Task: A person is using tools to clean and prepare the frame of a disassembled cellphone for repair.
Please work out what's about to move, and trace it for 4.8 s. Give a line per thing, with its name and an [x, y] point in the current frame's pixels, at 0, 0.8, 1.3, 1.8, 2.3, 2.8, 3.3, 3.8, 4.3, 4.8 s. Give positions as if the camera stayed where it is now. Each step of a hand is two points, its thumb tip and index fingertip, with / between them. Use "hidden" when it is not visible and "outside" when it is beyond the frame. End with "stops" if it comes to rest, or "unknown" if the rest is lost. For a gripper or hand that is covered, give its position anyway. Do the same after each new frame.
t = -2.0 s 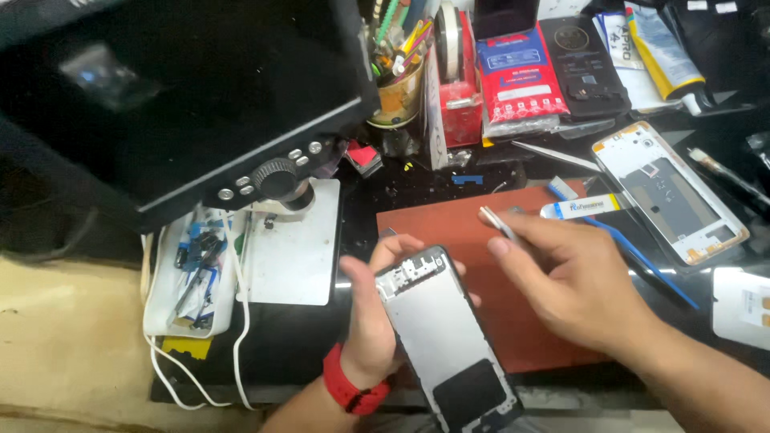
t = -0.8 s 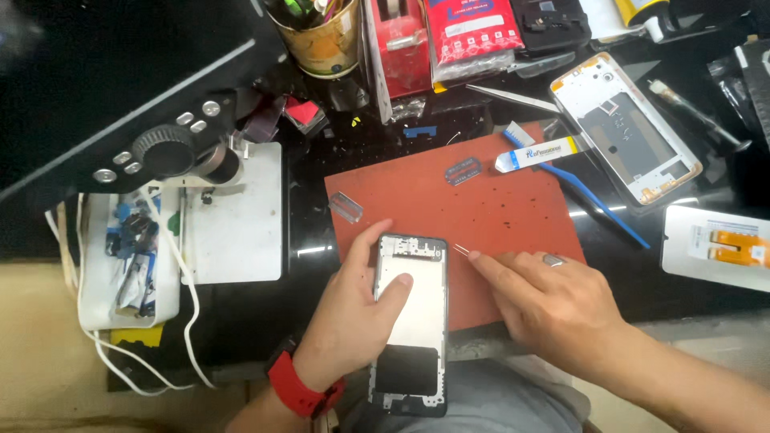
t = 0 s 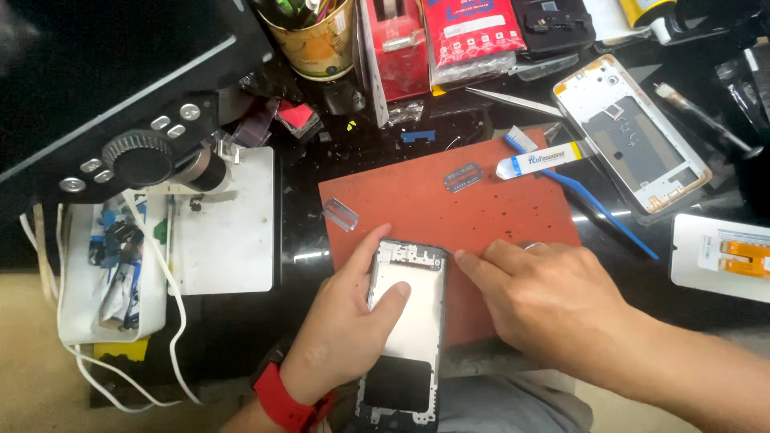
metal tweezers: [484, 268] [482, 261] [474, 259] [471, 258] [476, 261] [484, 259] [471, 264] [461, 266] [458, 261] [451, 263]
right hand: [498, 278]/[464, 255] [487, 274]/[466, 250] [472, 265]/[456, 256] [467, 266]/[452, 247] [470, 263]/[453, 252] [484, 259]/[461, 245] [491, 261]/[452, 249] [472, 270]/[440, 249] [466, 273]/[436, 248] [460, 272]/[433, 246]

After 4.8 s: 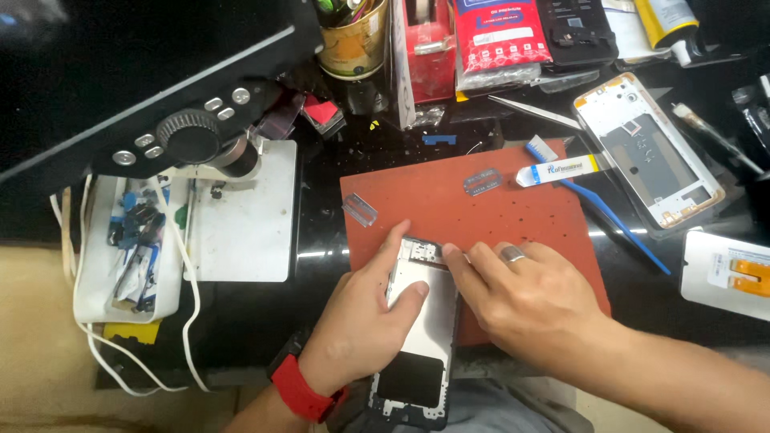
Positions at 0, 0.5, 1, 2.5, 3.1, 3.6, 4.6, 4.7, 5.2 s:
black and silver phone frame: [416, 331] [415, 330] [416, 331] [418, 330] [417, 332] [418, 330] [438, 304] [439, 305] [424, 307]
metal tweezers: [472, 263] [459, 260] [492, 247] [467, 261] [472, 264] [463, 260] [528, 215] stops
left hand: [419, 286]/[408, 219] [418, 288]/[408, 222] [415, 284]/[401, 221] [419, 288]/[409, 222] [422, 288]/[409, 221] [422, 289]/[409, 221] [460, 263]/[470, 182] [463, 264]/[474, 182] [462, 265]/[482, 186]
right hand: [480, 273]/[454, 246] [466, 267]/[444, 243] [496, 249]/[468, 230] [470, 271]/[449, 248] [478, 275]/[452, 250] [466, 267]/[442, 245] [513, 225]/[527, 220] [518, 223]/[514, 213] [512, 236]/[495, 209]

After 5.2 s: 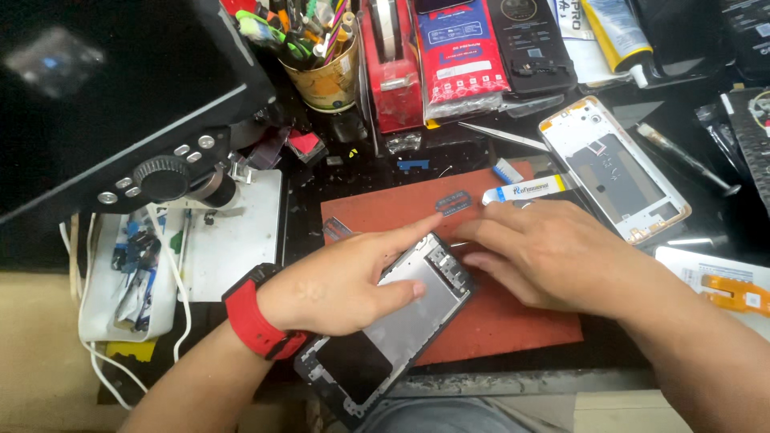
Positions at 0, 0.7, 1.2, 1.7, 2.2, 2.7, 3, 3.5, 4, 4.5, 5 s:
black and silver phone frame: [385, 327] [405, 306] [396, 314] [390, 315] stops
metal tweezers: [486, 239] [512, 230] [484, 227] [459, 256] [450, 258] [447, 257] [446, 258] [456, 257] [448, 258] [439, 257] [433, 254]
left hand: [418, 287]/[441, 211] [413, 261]/[399, 183] [395, 277]/[393, 229] stops
right hand: [470, 258]/[453, 233] [491, 230]/[497, 234] [501, 245]/[451, 199] [468, 263]/[440, 249] [457, 262]/[431, 248] [456, 260]/[428, 244] [456, 261]/[428, 245] [460, 254]/[437, 243] [457, 253]/[428, 245] [440, 258]/[422, 242] [439, 255]/[417, 240]

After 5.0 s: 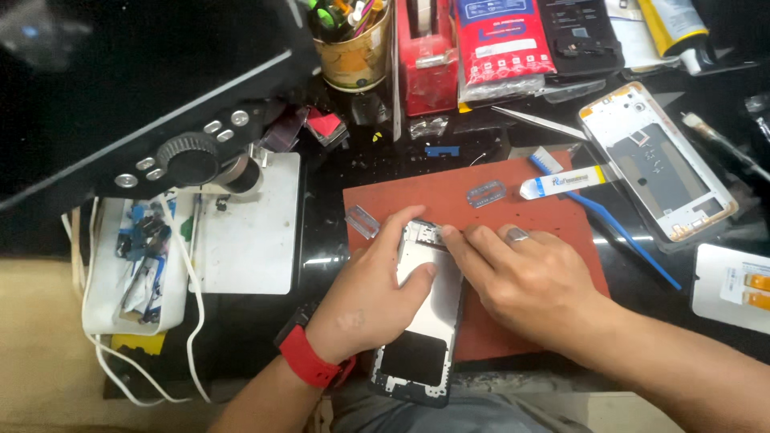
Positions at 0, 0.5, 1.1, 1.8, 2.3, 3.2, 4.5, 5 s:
metal tweezers: [470, 244] [470, 243] [502, 247] [499, 251] [483, 248] [484, 247] [471, 245] [480, 249]
right hand: [477, 245]/[453, 229] [489, 235]/[448, 227] [498, 244]/[486, 235] [509, 255]/[482, 239] [498, 255]/[464, 234] [493, 247]/[463, 233] [477, 249]/[451, 230] [489, 248]/[459, 235]

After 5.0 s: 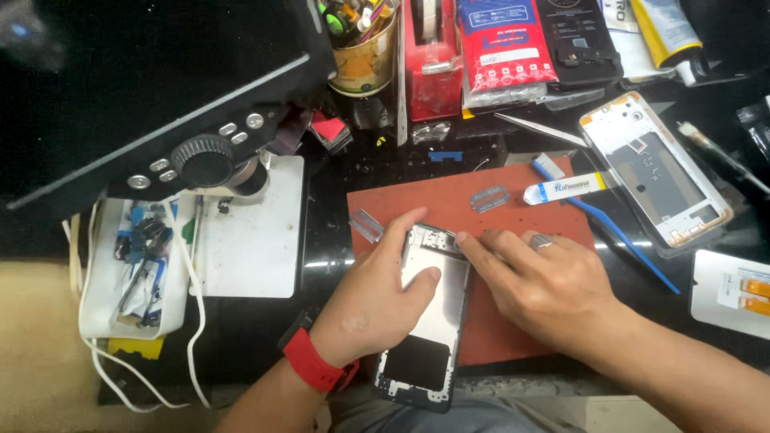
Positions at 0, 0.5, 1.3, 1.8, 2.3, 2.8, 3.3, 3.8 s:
black and silver phone frame: [423, 315] [422, 315] [425, 316] [435, 323] [441, 323] [428, 321] [424, 317] [422, 317]
metal tweezers: [484, 251] [483, 247] [485, 245] [566, 203] [556, 207] [515, 229] [502, 249] [505, 256]
left hand: [429, 270]/[422, 213] [428, 271]/[421, 213] [430, 271]/[425, 214] [438, 277]/[432, 201] [441, 285]/[437, 208] [430, 276]/[421, 211] stops
right hand: [492, 250]/[462, 237] [490, 245]/[460, 234] [489, 243]/[460, 228] [561, 190]/[531, 170] [543, 205]/[527, 199] [514, 227]/[502, 211] [513, 252]/[487, 240] [519, 261]/[491, 248]

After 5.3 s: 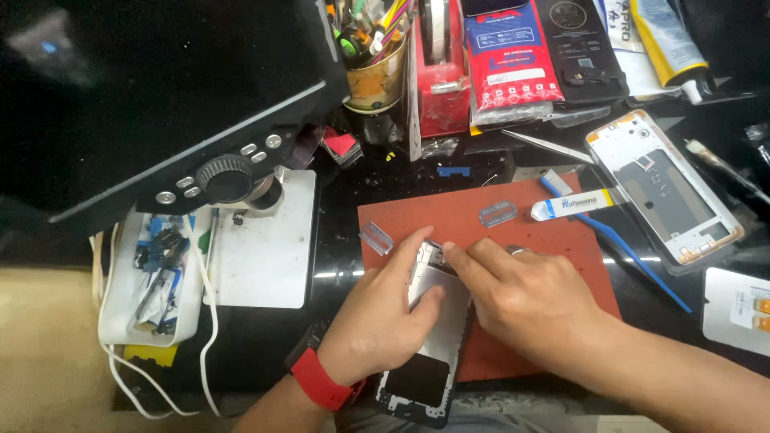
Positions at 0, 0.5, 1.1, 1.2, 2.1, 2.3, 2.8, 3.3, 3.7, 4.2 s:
right hand: [481, 273]/[454, 248] [494, 259]/[455, 240] [487, 259]/[460, 250] [492, 265]/[459, 252] [468, 263]/[449, 248] [474, 260]/[447, 245] [485, 262]/[458, 253] [485, 265]/[454, 249] [463, 265]/[444, 248] [483, 267]/[453, 245]

